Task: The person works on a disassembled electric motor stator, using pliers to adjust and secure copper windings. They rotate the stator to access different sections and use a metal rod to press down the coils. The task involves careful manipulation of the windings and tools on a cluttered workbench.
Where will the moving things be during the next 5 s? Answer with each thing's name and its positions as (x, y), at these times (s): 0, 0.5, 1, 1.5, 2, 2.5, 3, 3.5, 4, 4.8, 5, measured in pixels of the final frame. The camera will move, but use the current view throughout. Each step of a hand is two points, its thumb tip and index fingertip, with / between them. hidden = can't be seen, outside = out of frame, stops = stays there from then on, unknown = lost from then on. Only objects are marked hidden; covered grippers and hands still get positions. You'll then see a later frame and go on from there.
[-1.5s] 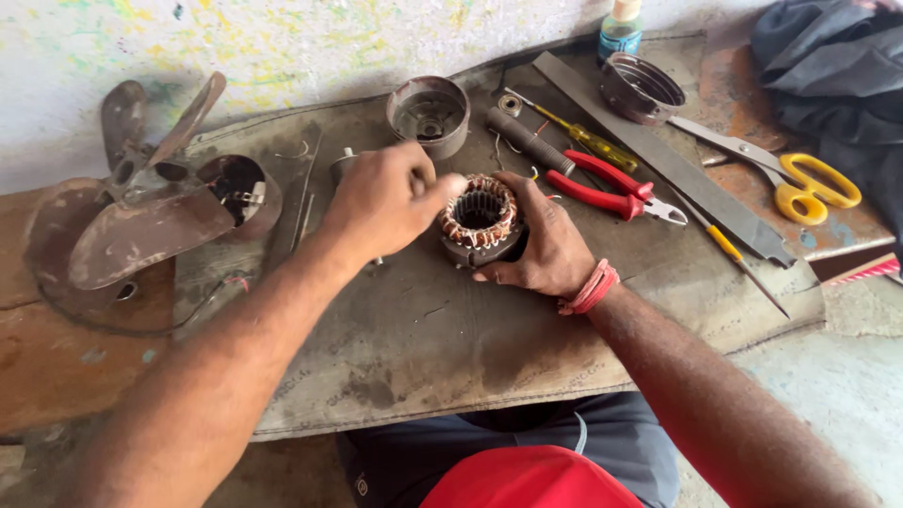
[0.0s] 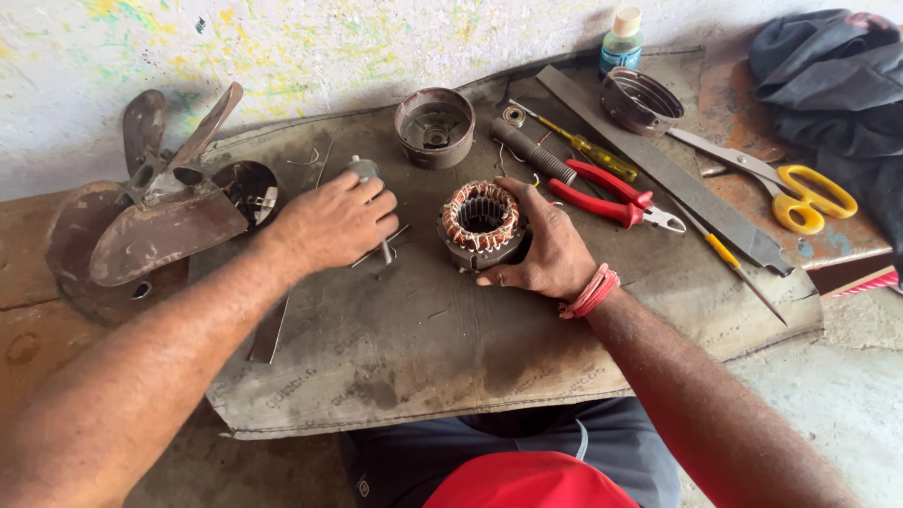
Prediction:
metal rotor with shaft: (364, 181) (460, 172) (482, 189) (487, 196) (491, 195) (490, 199) (484, 199) (485, 201) (487, 198) (482, 208) (483, 207)
left hand: (373, 225)/(368, 222) (452, 150)/(443, 139) (488, 168)/(476, 152) (497, 169)/(487, 153) (498, 174)/(485, 157) (497, 172)/(485, 157) (499, 174)/(487, 162) (489, 183)/(480, 168) (496, 174)/(485, 158) stops
right hand: (481, 285)/(498, 178) (481, 284)/(495, 174) (494, 251)/(510, 160) (618, 158)/(584, 176) (555, 177)/(551, 156) (485, 282)/(500, 172) (484, 282)/(494, 178) stops

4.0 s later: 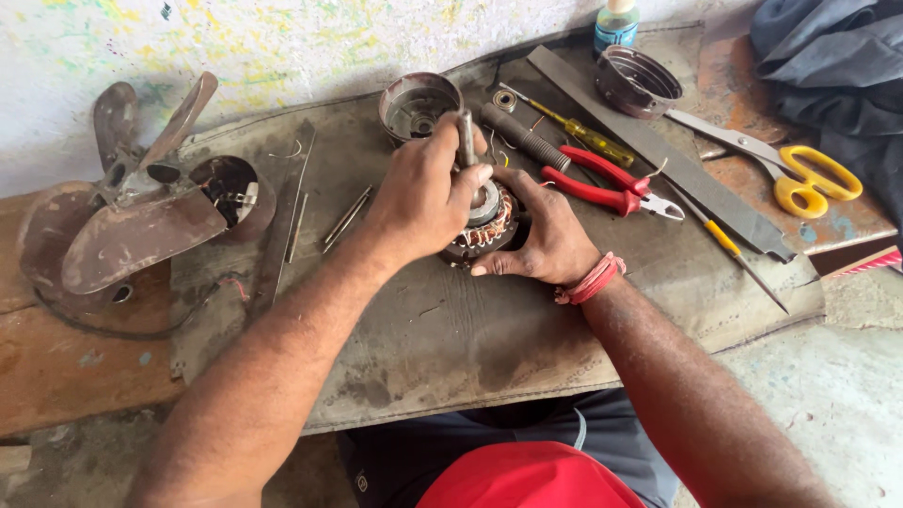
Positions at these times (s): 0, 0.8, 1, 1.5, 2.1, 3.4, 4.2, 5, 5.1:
copper-wound motor stator: (481, 227) (482, 227) (481, 227) (471, 221) (536, 170) (466, 223) (459, 212) (447, 216) (451, 216)
metal rotor with shaft: (477, 196) (473, 206) (474, 206) (395, 126) hidden (311, 217) stops
left hand: (487, 167)/(475, 151) (482, 175)/(478, 158) (482, 171)/(476, 155) (358, 49)/(351, 27) (430, 194)/(415, 116) (450, 189)/(423, 198) (467, 184)/(468, 167) (435, 189)/(421, 145) (436, 198)/(426, 160)
right hand: (478, 278)/(482, 174) (477, 277)/(481, 170) (476, 279)/(482, 171) (476, 287)/(486, 162) (609, 147)/(528, 132) (517, 194)/(512, 183) (523, 191)/(517, 200) (636, 212)/(635, 184) (643, 216)/(646, 178)

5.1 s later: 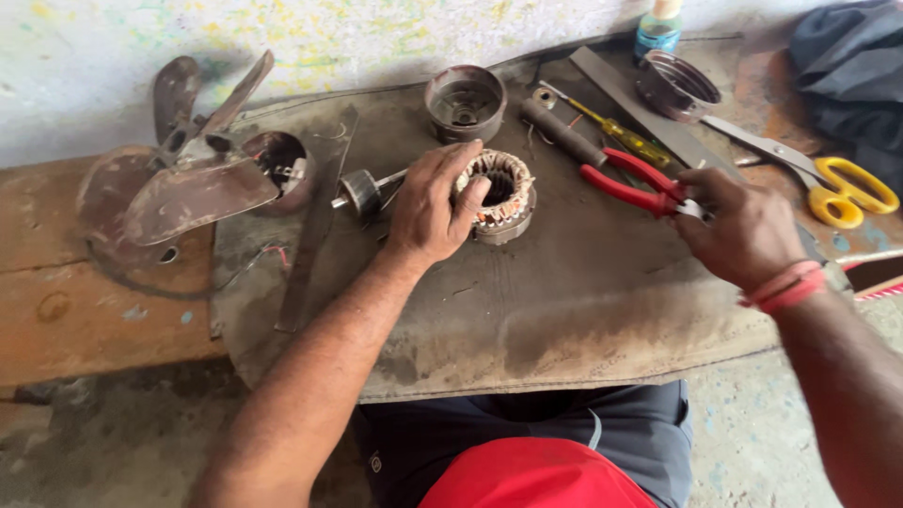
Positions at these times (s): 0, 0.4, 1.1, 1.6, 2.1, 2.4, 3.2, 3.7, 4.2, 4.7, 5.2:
metal rotor with shaft: (363, 192) (363, 192) (363, 192) (363, 192) (371, 186) (368, 148) (374, 160) stops
red-handled pliers: (646, 186) (665, 202) (639, 174) (625, 176) (633, 180) (616, 176) (636, 161) (634, 160) (531, 184) (572, 119) (587, 114)
left hand: (483, 179)/(475, 142) (483, 180)/(476, 143) (446, 154)/(435, 132) (206, 68)/(241, 107) (393, 192)/(381, 177) (367, 134)/(362, 126) (386, 156)/(366, 161) (491, 213)/(461, 132) (501, 252)/(469, 125) (507, 243)/(466, 132) (510, 244)/(469, 132)
right hand: (679, 212)/(685, 176) (731, 232)/(696, 198) (605, 202)/(621, 190) (602, 208)/(617, 191) (605, 209)/(621, 190) (597, 213)/(625, 194) (611, 190)/(624, 177) (615, 195)/(639, 155) (563, 225)/(562, 154) (610, 181)/(616, 118) (592, 167)/(622, 103)

